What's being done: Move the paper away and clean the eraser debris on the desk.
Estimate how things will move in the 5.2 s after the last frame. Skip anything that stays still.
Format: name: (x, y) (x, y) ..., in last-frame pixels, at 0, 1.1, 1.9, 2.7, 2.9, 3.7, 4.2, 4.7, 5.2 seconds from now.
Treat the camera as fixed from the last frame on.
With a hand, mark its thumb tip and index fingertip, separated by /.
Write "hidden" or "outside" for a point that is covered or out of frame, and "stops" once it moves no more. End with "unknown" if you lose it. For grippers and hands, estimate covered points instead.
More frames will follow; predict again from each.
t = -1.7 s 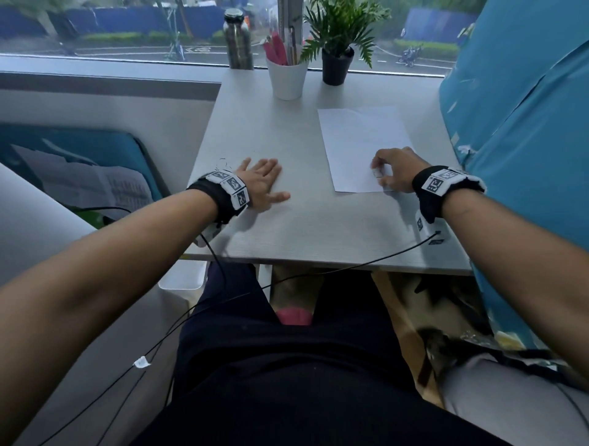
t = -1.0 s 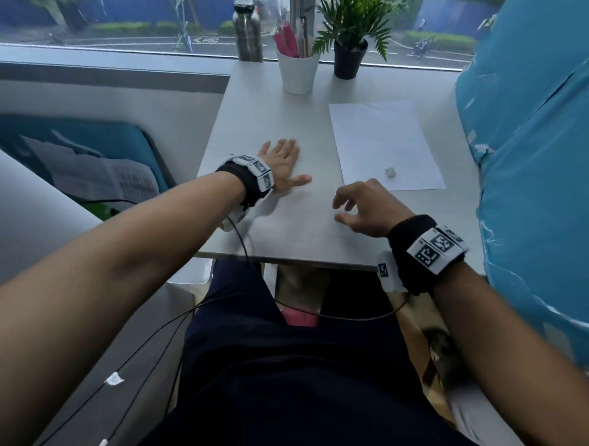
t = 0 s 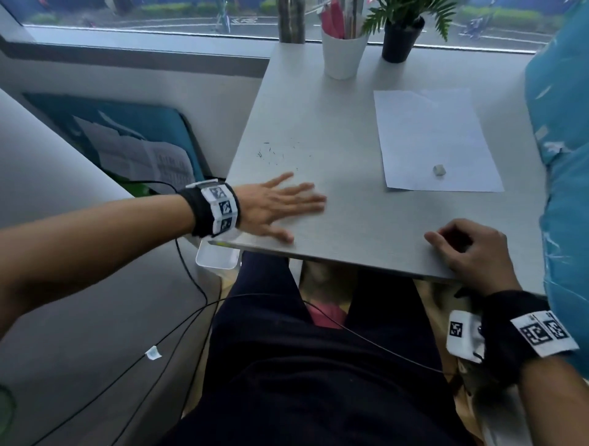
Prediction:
left hand: (295, 239)/(323, 206) (256, 253)/(296, 215) (305, 276)/(339, 245) (336, 198)/(338, 160) (320, 170)/(303, 134) (297, 152)/(290, 134) (326, 182)/(318, 147) (270, 140)/(276, 140) unknown

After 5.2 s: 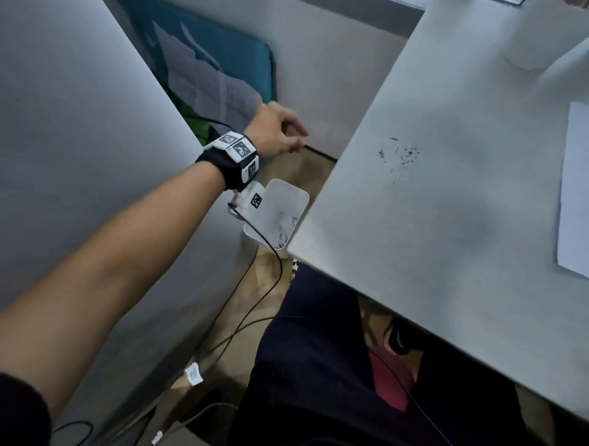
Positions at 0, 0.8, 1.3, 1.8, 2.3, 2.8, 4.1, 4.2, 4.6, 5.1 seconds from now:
white plastic waste bin: (277, 214) hidden hidden hidden (305, 157) (309, 156) (294, 189) (292, 191) (281, 202) (278, 210)
dark eraser debris: (399, 158) (399, 158) (399, 158) (399, 158) (399, 158) (354, 150) hidden hidden hidden hidden

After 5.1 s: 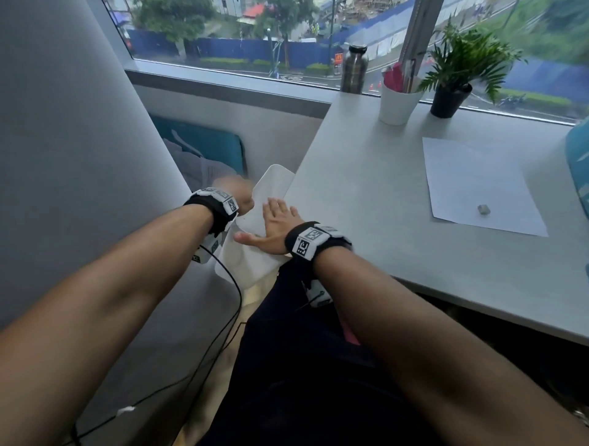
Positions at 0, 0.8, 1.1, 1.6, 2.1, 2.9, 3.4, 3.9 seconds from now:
white plastic waste bin: (256, 223) (263, 214) (261, 202) (269, 185) (263, 187) (262, 200) (256, 218) hidden
left hand: (246, 197)/(242, 196) (246, 193)/(242, 194) (242, 182)/(239, 184) (253, 164)/(247, 166) (252, 161)/(245, 162) (242, 181)/(236, 184) (234, 203)/(229, 203) unknown
right hand: (236, 237)/(269, 202) (279, 195)/(317, 170) (295, 184)/(338, 163) (331, 160)/(371, 147) (270, 171)/(270, 165) (277, 200)/(305, 168) (264, 225)/(280, 182) unknown

